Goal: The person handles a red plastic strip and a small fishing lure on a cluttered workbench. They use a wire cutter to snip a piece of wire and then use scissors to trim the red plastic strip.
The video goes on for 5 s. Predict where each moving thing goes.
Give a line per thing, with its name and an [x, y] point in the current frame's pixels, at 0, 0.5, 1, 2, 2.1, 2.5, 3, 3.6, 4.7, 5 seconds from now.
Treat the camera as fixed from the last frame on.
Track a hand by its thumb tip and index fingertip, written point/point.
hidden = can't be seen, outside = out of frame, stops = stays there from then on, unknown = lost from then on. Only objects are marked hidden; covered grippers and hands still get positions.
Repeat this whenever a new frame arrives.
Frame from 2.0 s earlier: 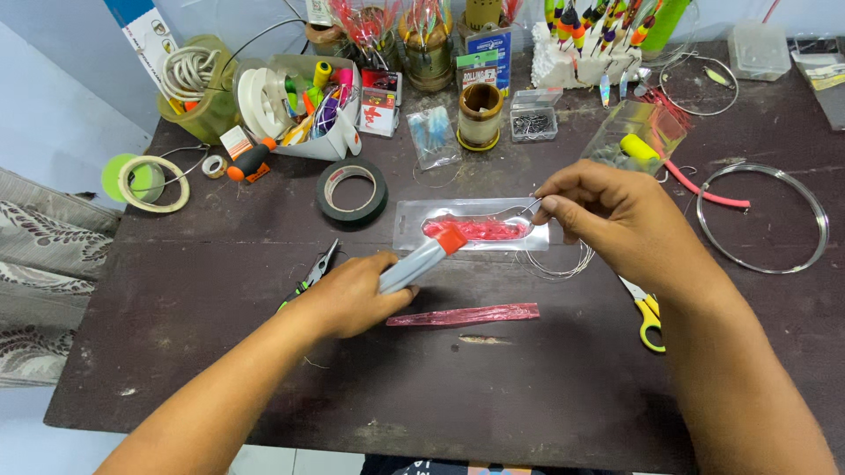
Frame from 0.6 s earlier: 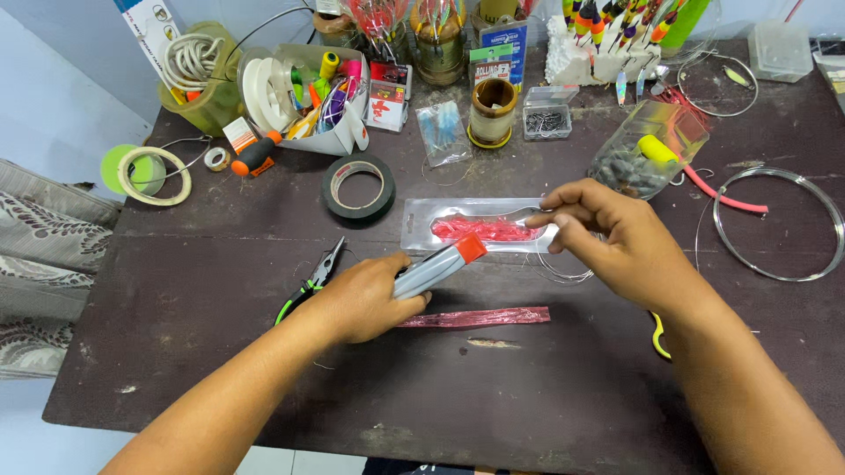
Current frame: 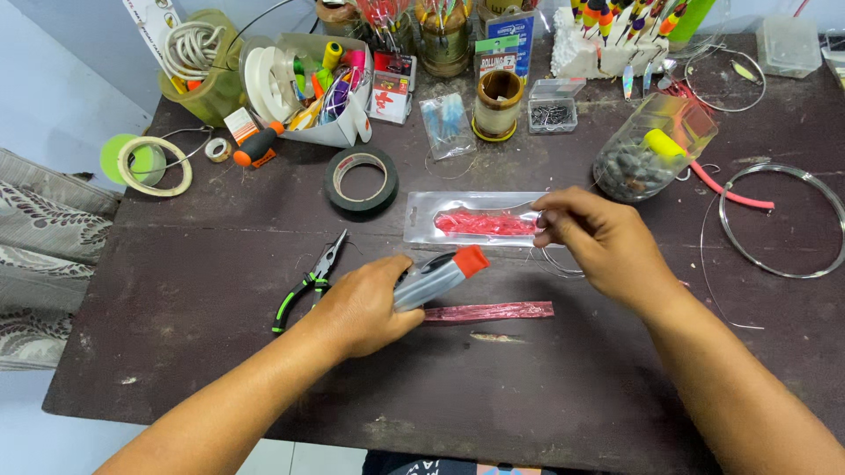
small metal fishing hook: [533, 224] [530, 234] [520, 231] [509, 243] [507, 245] [503, 244] [504, 243] [500, 245] stops
right hand: [551, 213]/[534, 209] [544, 235]/[531, 225] [532, 246]/[521, 239] [525, 249]/[515, 234] [528, 252]/[516, 244] [522, 256]/[510, 254] [521, 256]/[510, 256] [519, 255]/[506, 252] stops

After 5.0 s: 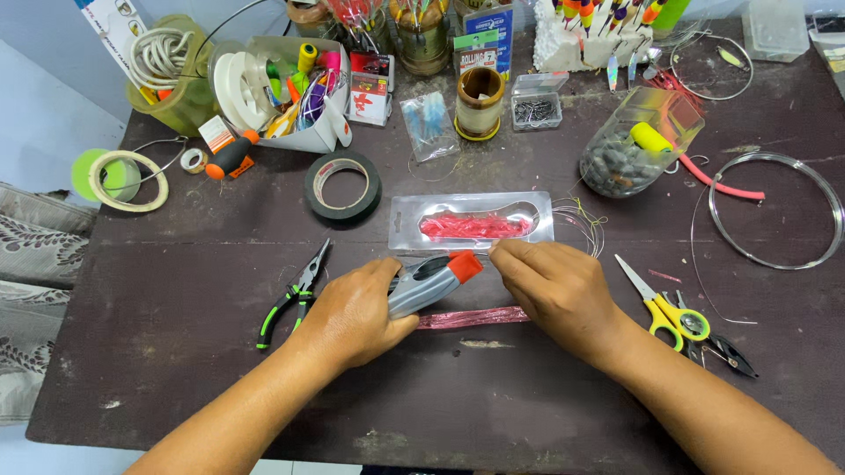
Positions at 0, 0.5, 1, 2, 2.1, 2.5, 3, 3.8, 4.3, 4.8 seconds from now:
grey spring clamp with orange tips: [421, 285] [408, 276] [411, 293] [353, 302] [344, 306] [311, 302] [332, 319] [327, 313] stops
red plastic strip: [469, 317] [469, 317] [469, 317] [466, 322] [472, 308] [511, 249] [503, 219] [489, 245] [490, 250] [496, 242]
green and black pliers: [297, 292] [297, 292] [297, 292] [278, 295] [275, 298] [262, 281] [245, 269] stops
small metal fishing hook: [483, 256] [485, 258] [487, 260] [400, 250] [392, 249] [362, 246] [396, 278] stops
left hand: [421, 314]/[399, 276] [410, 307]/[391, 269] [440, 318]/[398, 261] [387, 316]/[339, 284] [377, 322]/[329, 288] [340, 315]/[295, 285] [363, 336]/[313, 302] [493, 232]/[497, 216] [487, 246]/[483, 230] [476, 238]/[469, 230]
right hand: [504, 261]/[488, 258] [546, 251]/[525, 230] [533, 275]/[517, 262] [527, 319]/[524, 312] [534, 310]/[532, 301] [562, 272]/[560, 267] [568, 259]/[565, 252] [543, 258]/[538, 227] [543, 249]/[541, 234] [559, 238]/[555, 222]

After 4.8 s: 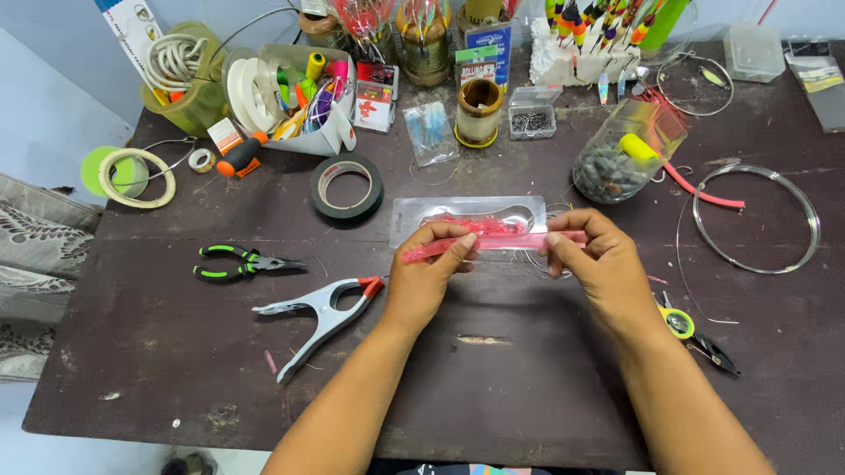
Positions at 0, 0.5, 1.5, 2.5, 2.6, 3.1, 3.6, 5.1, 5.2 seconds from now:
red plastic strip: [492, 241] [508, 246] [514, 245] [519, 254] [516, 253] [502, 259] [510, 254] [497, 275] [497, 272]
left hand: [473, 236]/[467, 230] [488, 248]/[476, 240] [491, 257]/[491, 245] [505, 261]/[514, 242] [504, 260]/[514, 235] [515, 264]/[526, 236] [497, 263]/[519, 245] [491, 286]/[511, 276] [488, 282]/[509, 272]
right hand: [551, 238]/[548, 223] [507, 245]/[495, 236] [529, 244]/[508, 225] [523, 254]/[525, 215] [522, 251]/[524, 211] [515, 252]/[515, 214] [562, 240]/[540, 210] [529, 273]/[522, 266] [528, 271]/[520, 265]

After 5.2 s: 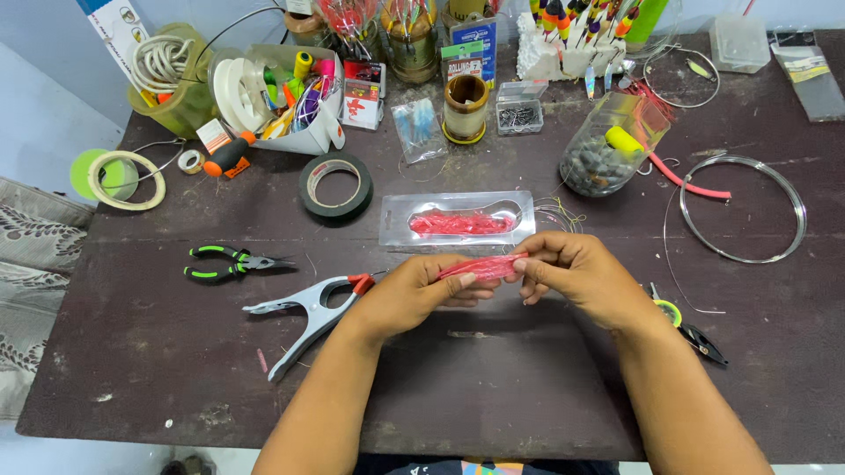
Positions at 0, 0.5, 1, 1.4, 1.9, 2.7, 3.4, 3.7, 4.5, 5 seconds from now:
red plastic strip: [482, 268] [473, 259] [469, 253] [489, 245] [494, 258] [514, 278] [494, 272] [493, 272] [503, 278] [503, 278]
left hand: [474, 278]/[496, 268] [477, 261]/[473, 254] [489, 266]/[479, 248] [458, 236]/[465, 232] [464, 239]/[472, 223] [471, 250]/[485, 248] [450, 244]/[466, 244] [449, 246]/[463, 246] [465, 252]/[480, 256] [465, 253]/[480, 255]
right hand: [514, 267]/[506, 260] [510, 262]/[501, 239] [505, 251]/[492, 251] [534, 234]/[507, 228] [545, 235]/[510, 254] [649, 70]/[640, 87] outside outside outside outside

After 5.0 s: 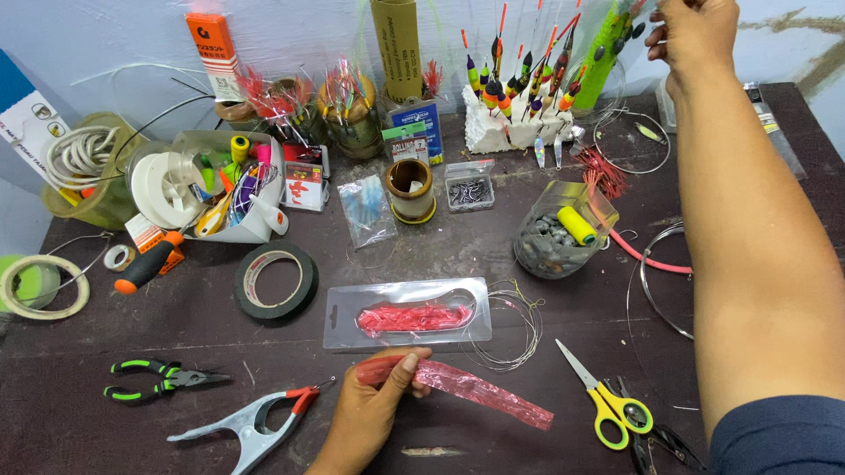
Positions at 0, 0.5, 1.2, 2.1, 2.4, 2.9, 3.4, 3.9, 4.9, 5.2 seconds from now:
red plastic strip: [457, 383] [445, 370] [391, 344] [364, 327] [360, 325] [341, 322] [324, 346] [317, 344] [303, 354] [300, 357]
small feathered fishing lure: [688, 4] outside [467, 300] [444, 322] [439, 322] [426, 330] [419, 335] [413, 341] [413, 307] [407, 315]
left hand: [413, 358]/[432, 353] [399, 352]/[418, 343] [345, 334]/[358, 323] [312, 323]/[326, 308] [313, 323]/[327, 306] [381, 342]/[386, 323] [380, 340]/[381, 334] [377, 339]/[380, 335] [366, 340]/[372, 344] [363, 340]/[366, 345]
right hand: outside [725, 21]/[734, 16] [504, 320]/[498, 306] [466, 351]/[462, 334] [458, 343]/[456, 325] [449, 348]/[448, 330] [440, 348]/[437, 333] [432, 356]/[429, 339] [449, 316]/[439, 307] [441, 324]/[429, 317]

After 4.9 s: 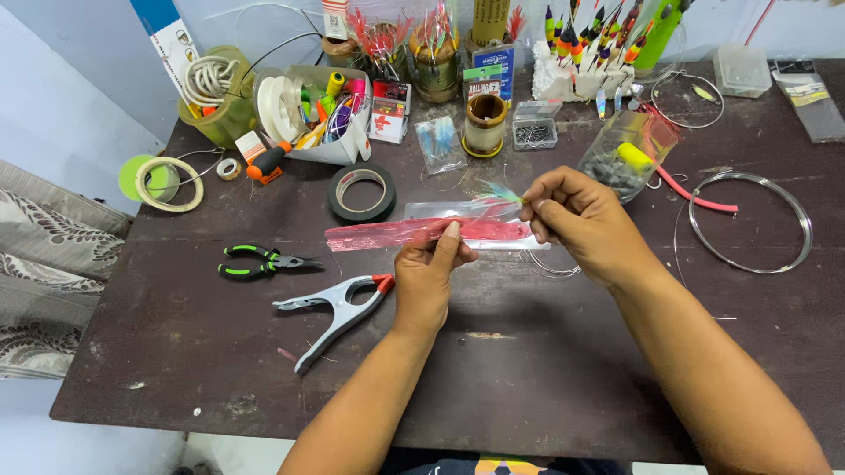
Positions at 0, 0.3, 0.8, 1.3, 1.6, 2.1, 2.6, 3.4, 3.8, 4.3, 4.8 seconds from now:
red plastic strip: [405, 234] [404, 234] [398, 236] [398, 239] [396, 238] [398, 237] [398, 236] [399, 245] [399, 243] [402, 253] [400, 257]
small feathered fishing lure: [504, 195] [498, 203] [495, 200] [494, 205] [495, 204] [495, 214] [493, 214] [495, 219] [493, 219] [497, 218] [499, 216]
right hand: [535, 204]/[529, 194] [526, 212]/[518, 204] [526, 217]/[517, 206] [534, 216]/[517, 211] [531, 219]/[516, 212] [517, 229]/[516, 215] [519, 228]/[516, 216] [520, 230]/[514, 217] [518, 230]/[512, 218] [522, 227]/[519, 215] [525, 225]/[523, 213]

